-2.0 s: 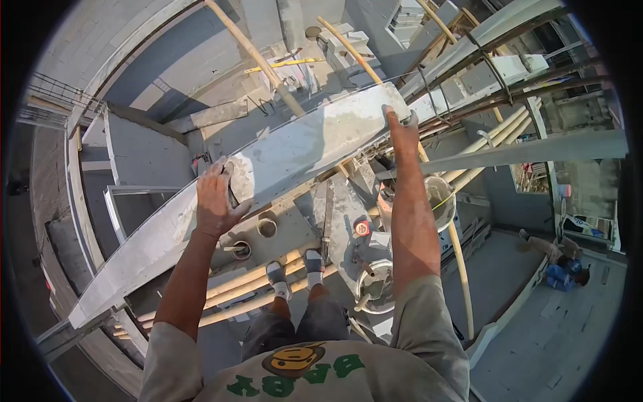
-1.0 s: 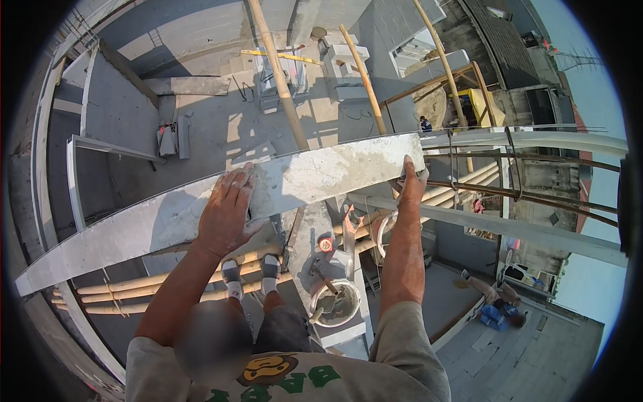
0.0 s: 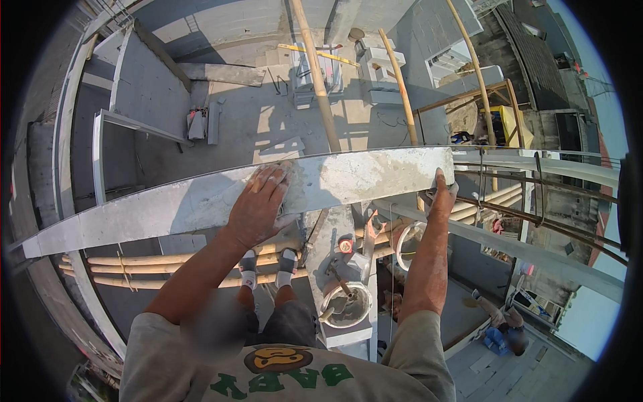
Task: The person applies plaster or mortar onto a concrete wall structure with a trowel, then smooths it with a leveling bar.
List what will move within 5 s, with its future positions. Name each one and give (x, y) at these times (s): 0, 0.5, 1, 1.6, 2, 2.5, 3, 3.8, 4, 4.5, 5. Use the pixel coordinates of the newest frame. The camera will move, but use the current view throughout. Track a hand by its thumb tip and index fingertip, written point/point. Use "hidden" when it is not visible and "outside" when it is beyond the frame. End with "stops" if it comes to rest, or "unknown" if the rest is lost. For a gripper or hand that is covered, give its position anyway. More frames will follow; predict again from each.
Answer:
left hand: (288, 218)/(287, 179) (287, 220)/(290, 186) (285, 218)/(288, 186) (285, 218)/(289, 185) (289, 213)/(292, 186) (288, 209)/(287, 182) (292, 206)/(286, 181) (287, 203)/(283, 179) (286, 199)/(286, 177) (269, 187)/(277, 167) (262, 190)/(274, 170)
right hand: (440, 171)/(447, 174) (439, 171)/(447, 174) (437, 173)/(446, 174) (437, 172)/(444, 178) (435, 171)/(449, 182) (285, 316)/(293, 318) (293, 312)/(298, 316) (302, 316)/(304, 318) (307, 314)/(309, 317) (329, 311)/(330, 314) (325, 315)/(332, 317)

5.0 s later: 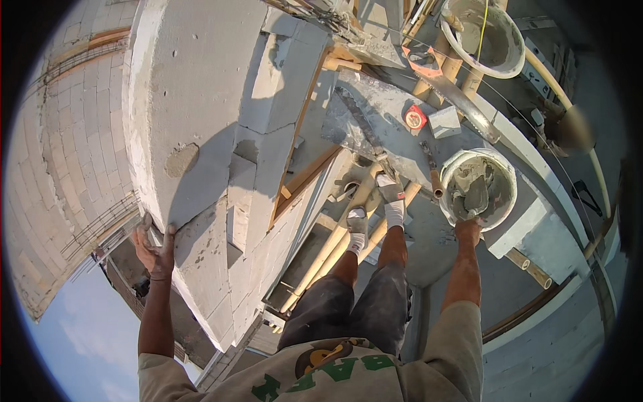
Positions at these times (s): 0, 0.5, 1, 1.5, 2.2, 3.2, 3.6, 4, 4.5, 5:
mortar trowel with wooden handle: (474, 199) (478, 206) (466, 203) (459, 207) (437, 239) (238, 202) (246, 193) (241, 232) (237, 204) (251, 196)
left hand: (169, 228)/(150, 218) (165, 225)/(148, 215) (165, 224)/(148, 216) (163, 223)/(145, 214) (161, 224)/(154, 215) (162, 217)/(158, 213) stops
right hand: (463, 224)/(477, 217) (487, 238)/(491, 239) (473, 213)/(480, 214) (454, 222)/(455, 226) (417, 288)/(426, 282) (256, 252)/(257, 240) (253, 240)/(259, 233) (264, 260)/(265, 251) (240, 250)/(247, 239) (250, 246)/(255, 243)

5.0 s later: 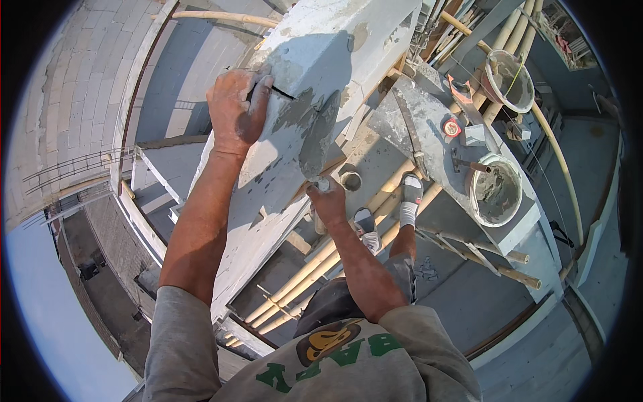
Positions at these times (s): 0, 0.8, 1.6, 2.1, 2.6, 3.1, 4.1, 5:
mortar trowel with wooden handle: (318, 143) (311, 162) (324, 167) (291, 148) (312, 182) (332, 160) (317, 149) (285, 197)
right hand: (309, 192)/(313, 192) (309, 212)/(315, 204) (328, 213)/(331, 205) (270, 206)/(287, 195) (306, 234)/(311, 226) (341, 205)/(351, 197) (310, 196)/(312, 191) (303, 233)/(307, 223)

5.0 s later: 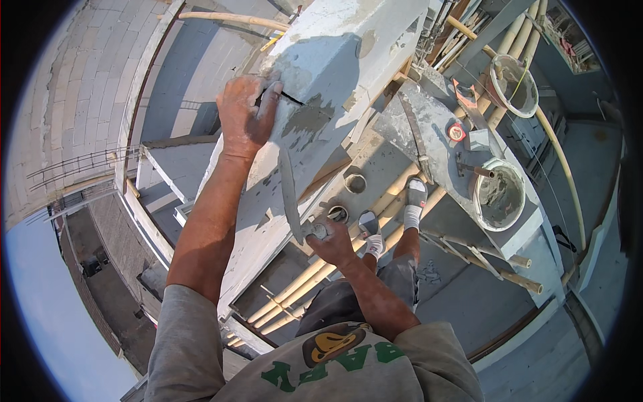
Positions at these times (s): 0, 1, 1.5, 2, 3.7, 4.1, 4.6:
mortar trowel with wooden handle: (291, 199) (326, 148) (297, 173) (312, 108) (302, 118) (393, 196) (277, 97)
left hand: (276, 89)/(273, 76) (276, 90)/(272, 78) (277, 91)/(273, 80) (230, 186)/(216, 169) (218, 226)/(198, 217) stops
right hand: (309, 235)/(313, 226) (310, 188)/(312, 190) (302, 216)/(306, 209) (377, 174)/(388, 150) (315, 169)/(319, 157) (397, 229)/(406, 217) (318, 162)/(327, 139)

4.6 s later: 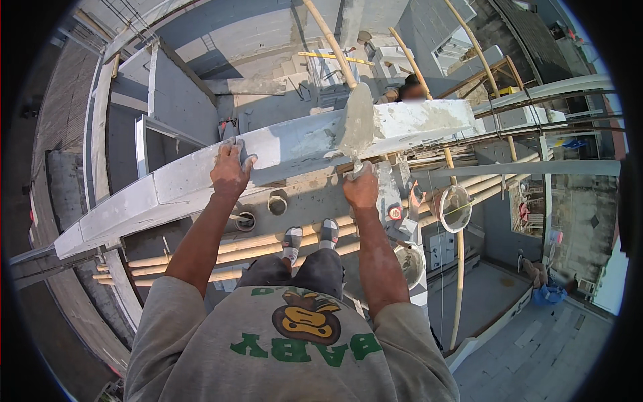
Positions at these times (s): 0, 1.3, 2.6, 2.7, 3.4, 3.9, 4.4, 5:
mortar trowel with wooden handle: (358, 127) (374, 171) (370, 145) (366, 145) (371, 137) (356, 176) (362, 163) (375, 154)
left hand: (250, 160)/(238, 143) (251, 160)/(239, 144) (248, 159)/(241, 142) (248, 159)/(242, 142) (248, 202)/(237, 187) (262, 250)/(252, 247) (258, 232)/(250, 229) (247, 232)/(244, 232)
right hand: (349, 174)/(362, 167) (372, 213)/(382, 211) (403, 180)/(407, 173) (392, 181)/(396, 175) (408, 171)/(413, 164) (403, 209)/(405, 196) (377, 207)/(384, 196) (400, 197)/(404, 190)

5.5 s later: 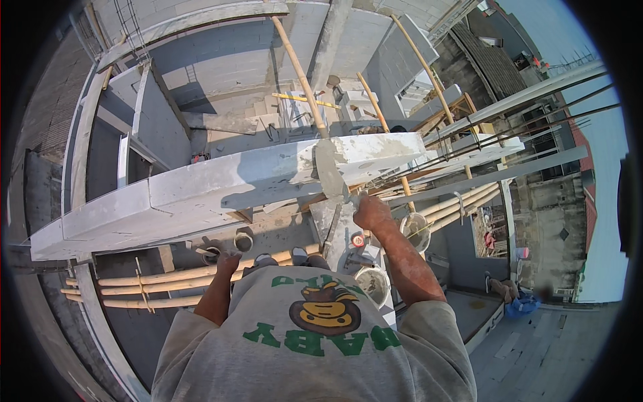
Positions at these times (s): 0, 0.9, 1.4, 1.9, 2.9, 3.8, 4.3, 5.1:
mortar trowel with wooden handle: (330, 174) (372, 153) (362, 156) (361, 151) (351, 155) (306, 175) (310, 162) (285, 163)
left hand: (240, 255)/(236, 256) (238, 266)/(235, 269) (243, 264)/(236, 265) (242, 265)/(236, 267) (247, 278)/(242, 281) (220, 262)/(217, 264) (213, 273)/(210, 273) (204, 280)/(199, 279)
right hand: (360, 213)/(365, 201) (381, 188)/(386, 180) (368, 189)/(375, 184) (366, 183)/(369, 176) (352, 187)/(356, 180) (317, 214)/(320, 202) (316, 199)/(324, 192) (295, 192)/(302, 194)

